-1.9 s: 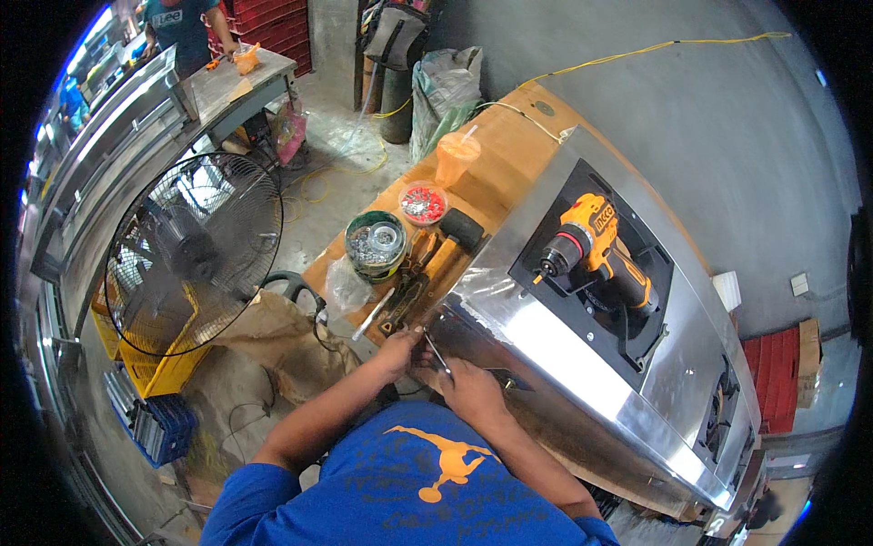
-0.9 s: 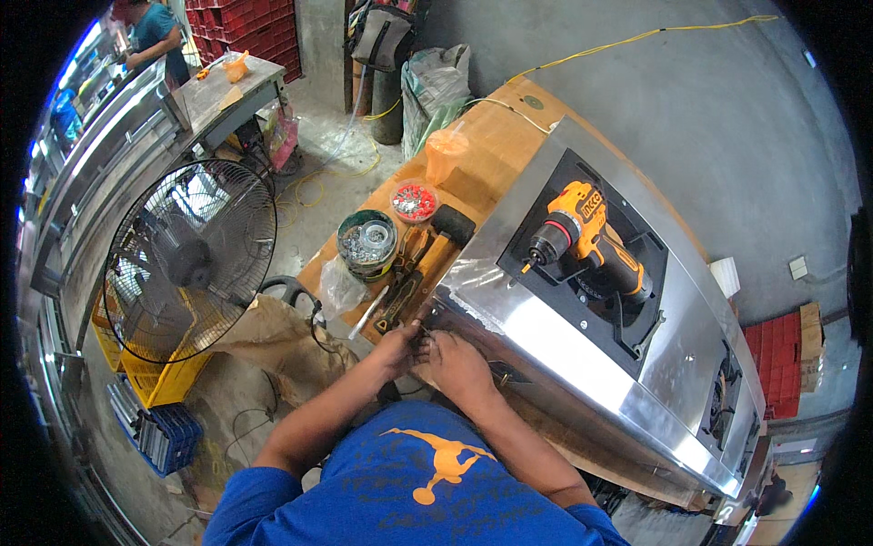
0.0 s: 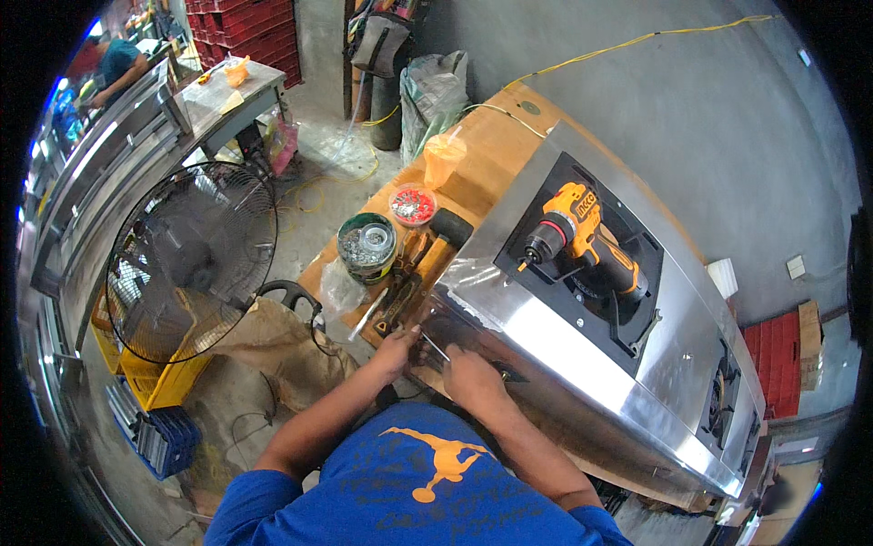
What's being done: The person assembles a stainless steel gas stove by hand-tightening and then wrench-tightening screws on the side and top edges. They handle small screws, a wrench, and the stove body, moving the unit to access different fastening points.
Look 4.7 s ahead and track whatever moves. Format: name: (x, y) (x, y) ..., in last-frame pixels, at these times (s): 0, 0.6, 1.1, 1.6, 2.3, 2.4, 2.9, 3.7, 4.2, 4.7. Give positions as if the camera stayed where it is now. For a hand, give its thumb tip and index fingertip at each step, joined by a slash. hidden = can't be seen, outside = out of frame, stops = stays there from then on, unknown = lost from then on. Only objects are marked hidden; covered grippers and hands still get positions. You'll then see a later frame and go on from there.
silver combination wrench: (435, 347) (426, 336) (429, 358) (430, 337) (423, 333) (423, 330) (431, 368) (431, 366) (435, 354) (434, 368)
right hand: (447, 365)/(449, 359) (425, 366)/(439, 349) (446, 374)/(451, 365) (431, 365)/(444, 353) (429, 353)/(436, 338) (419, 351)/(431, 331) (447, 385)/(451, 384) (442, 356)/(445, 347) (450, 375)/(452, 369) (454, 380)/(454, 376)

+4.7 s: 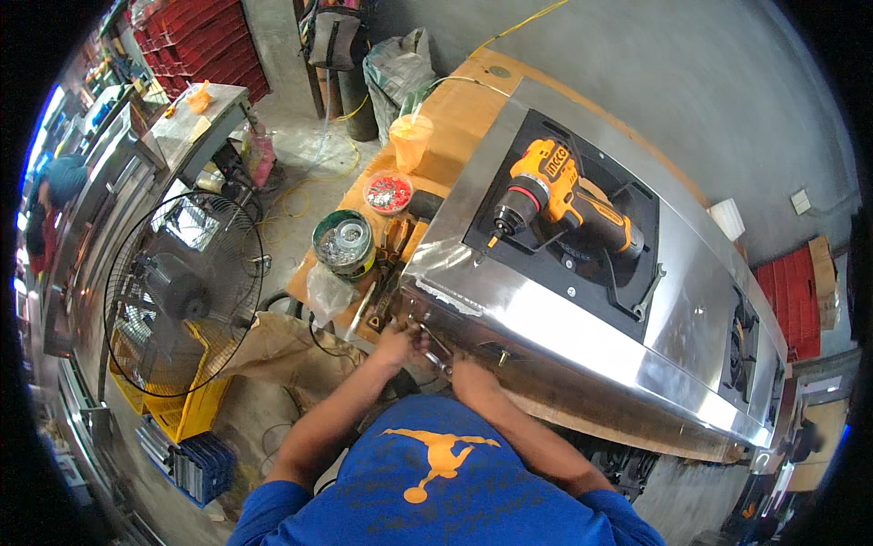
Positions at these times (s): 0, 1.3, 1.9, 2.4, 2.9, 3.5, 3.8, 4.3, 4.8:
silver combination wrench: (435, 355) (430, 352) (429, 357) (433, 334) (433, 359) (408, 313) (413, 315) (421, 317) (428, 320)
left hand: (414, 320)/(419, 321) (413, 315)/(414, 319) (410, 310)/(418, 317) (413, 308)/(415, 316) (408, 311)/(415, 318) (405, 306)/(419, 311) (393, 315)/(411, 316) (396, 305)/(417, 307) (402, 304)/(408, 310)
right hand: (457, 365)/(458, 360) (451, 361)/(455, 353) (441, 345)/(438, 325) (453, 356)/(455, 350) (447, 360)/(448, 343) (418, 332)/(411, 309) (379, 318)/(380, 304) (382, 320)/(388, 318) (441, 358)/(447, 334)

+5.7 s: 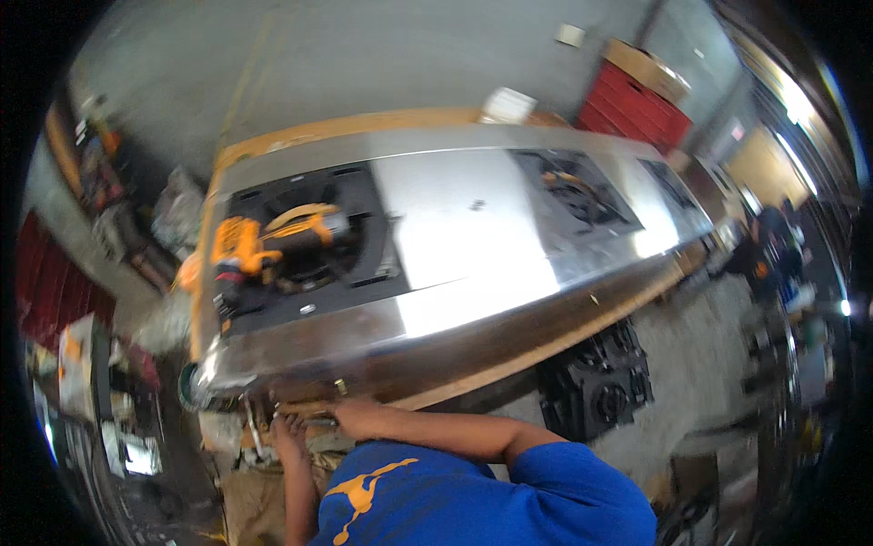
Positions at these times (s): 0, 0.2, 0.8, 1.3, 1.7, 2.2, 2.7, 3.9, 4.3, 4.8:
silver combination wrench: (316, 420) (320, 420) (598, 346) (638, 302) (649, 232) (703, 261) (686, 243) (700, 242) (704, 243) (675, 271)
left hand: (276, 415)/(279, 412) (287, 427)/(291, 424) (484, 256)/(470, 243) (450, 210)/(440, 201) (644, 239)/(655, 231) (697, 223)/(701, 222) (698, 219)/(696, 218) (700, 226)/(700, 221) (702, 238)/(707, 232) (702, 228)/(702, 226)
right hand: (344, 426)/(336, 416) (367, 433)/(359, 425) (592, 318)/(586, 331) (634, 300)/(620, 309) (652, 239)/(640, 247) (697, 251)/(695, 251) (681, 240)/(681, 239) (698, 237)/(690, 241) (701, 238)/(698, 239) (666, 263)/(666, 267)

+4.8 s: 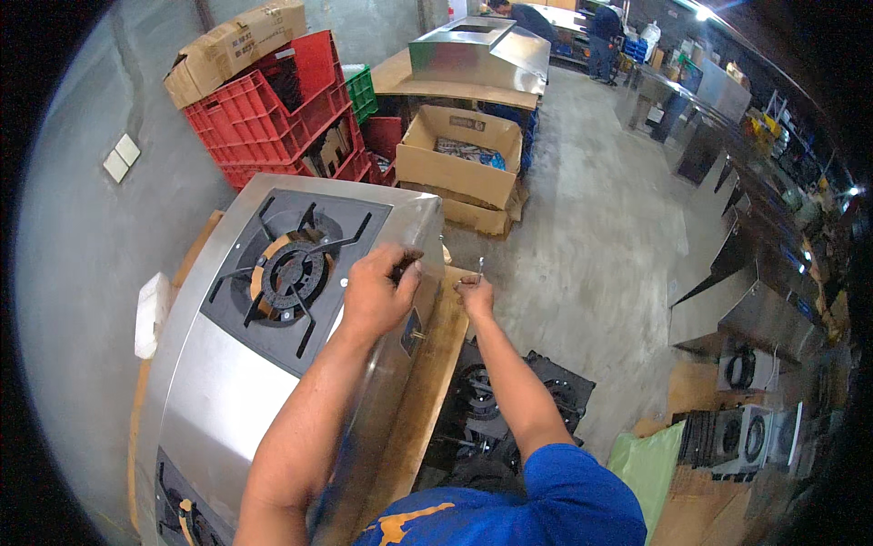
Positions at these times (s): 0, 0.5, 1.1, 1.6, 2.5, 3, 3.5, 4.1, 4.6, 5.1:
silver combination wrench: (480, 270) (473, 269) (459, 267) (461, 268) (466, 243) (454, 246) (450, 262) (451, 252) (458, 244) (449, 254)
right hand: (454, 280)/(461, 280) (449, 281)/(453, 280) (449, 275)/(452, 280) (453, 268)/(453, 277) (460, 249)/(460, 241) (455, 250)/(454, 239) (449, 265)/(449, 258) (457, 254)/(454, 247) (461, 253)/(462, 245) (452, 261)/(454, 254)

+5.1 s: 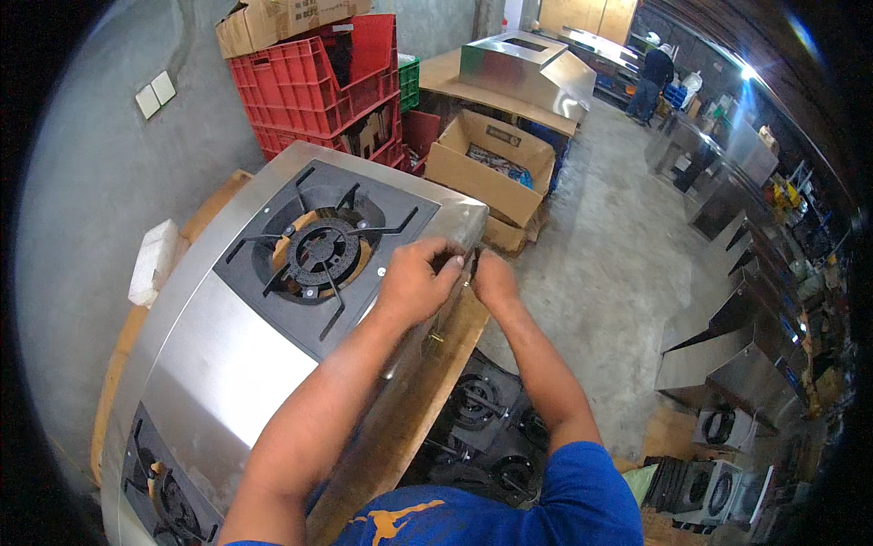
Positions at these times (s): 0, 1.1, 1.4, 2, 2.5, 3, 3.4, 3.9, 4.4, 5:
silver combination wrench: (476, 262) (485, 255) (473, 268) (482, 259) (474, 262) (482, 264) (482, 259) (475, 265) (493, 258) (485, 254)

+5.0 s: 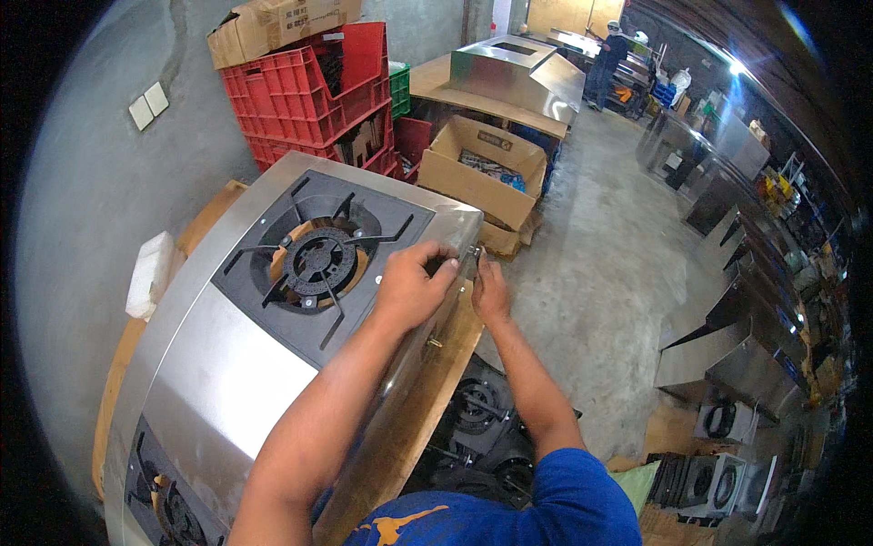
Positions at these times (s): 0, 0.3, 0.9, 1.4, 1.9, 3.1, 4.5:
silver combination wrench: (480, 259) (477, 265) (466, 272) (485, 303) (470, 323) (472, 309) (499, 269)
left hand: (452, 264)/(449, 254) (452, 264)/(449, 255) (449, 262)/(446, 254) (452, 248)/(448, 240) (470, 220)/(463, 214) stops
right hand: (479, 277)/(478, 252) (475, 277)/(474, 264) (461, 266)/(454, 263) (479, 305)/(482, 294) (465, 327)/(465, 316) (470, 316)/(470, 296) (489, 278)/(492, 270)

